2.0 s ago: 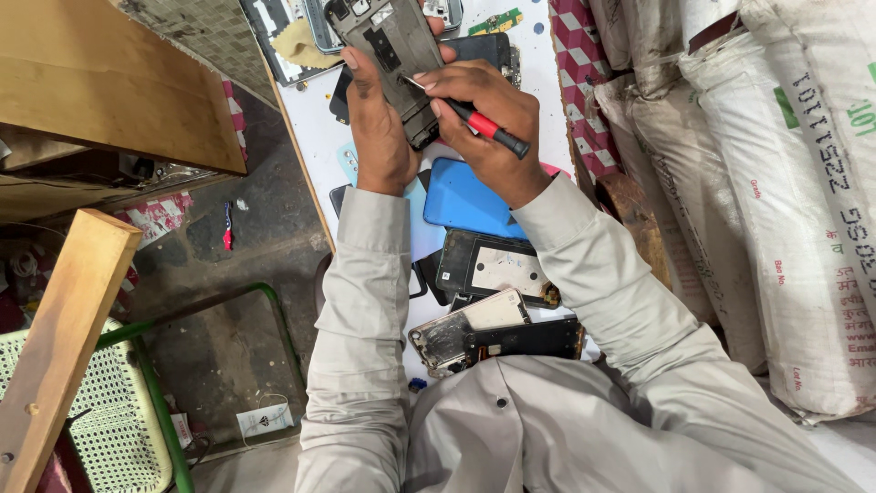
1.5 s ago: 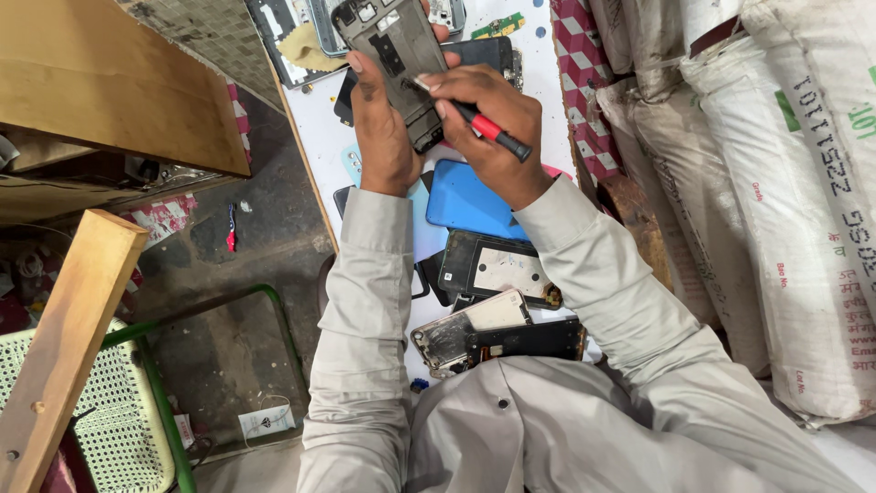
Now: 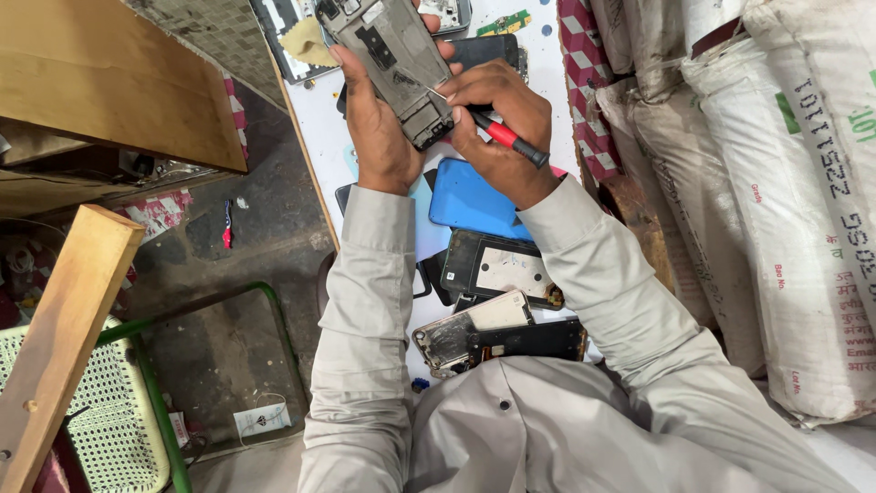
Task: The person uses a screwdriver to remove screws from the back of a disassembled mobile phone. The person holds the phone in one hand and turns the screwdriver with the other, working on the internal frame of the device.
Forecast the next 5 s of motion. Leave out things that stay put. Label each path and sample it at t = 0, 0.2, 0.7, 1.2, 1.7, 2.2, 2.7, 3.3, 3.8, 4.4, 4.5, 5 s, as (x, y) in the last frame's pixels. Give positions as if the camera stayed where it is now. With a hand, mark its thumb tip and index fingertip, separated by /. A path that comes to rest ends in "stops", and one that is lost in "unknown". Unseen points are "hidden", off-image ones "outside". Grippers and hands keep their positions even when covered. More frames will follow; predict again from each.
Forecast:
right hand: (455, 106)/(459, 100) (448, 109)/(449, 100) (446, 106)/(447, 95) (449, 105)/(447, 97) (448, 102)/(448, 94) (450, 103)/(448, 92) (448, 103)/(448, 95) (449, 105)/(447, 98) (451, 106)/(447, 98) (442, 112)/(440, 103) (447, 105)/(443, 97) (443, 115)/(439, 105)

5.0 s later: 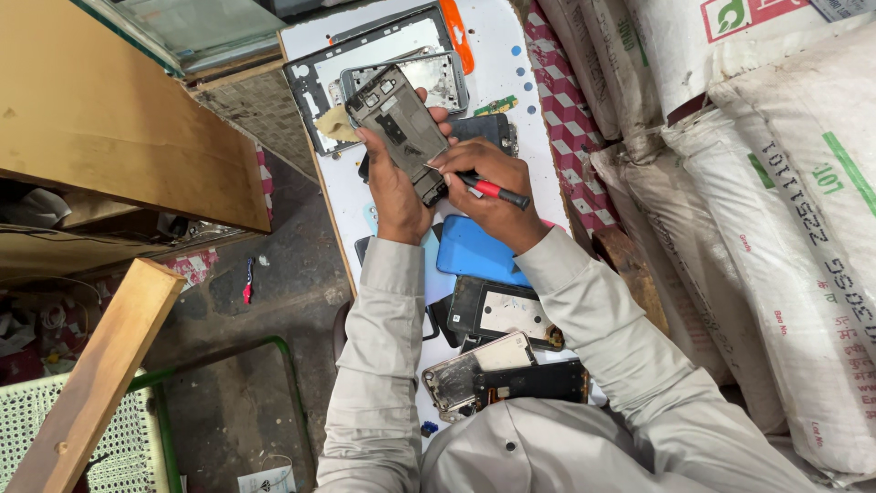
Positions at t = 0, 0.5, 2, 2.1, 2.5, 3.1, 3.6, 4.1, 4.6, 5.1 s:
red and black screwdriver: (478, 183) (470, 190) (477, 191) (476, 186) (477, 185) (478, 183) (478, 181) (473, 191) (469, 203) (485, 185)
right hand: (447, 177)/(443, 169) (443, 183)/(437, 171) (447, 189)/(445, 180) (448, 181)/(445, 171) (448, 184)/(440, 171) (448, 178)/(446, 168) (448, 177)/(444, 167) (443, 190)/(441, 183) (441, 197)/(443, 189) (453, 172)/(457, 163)

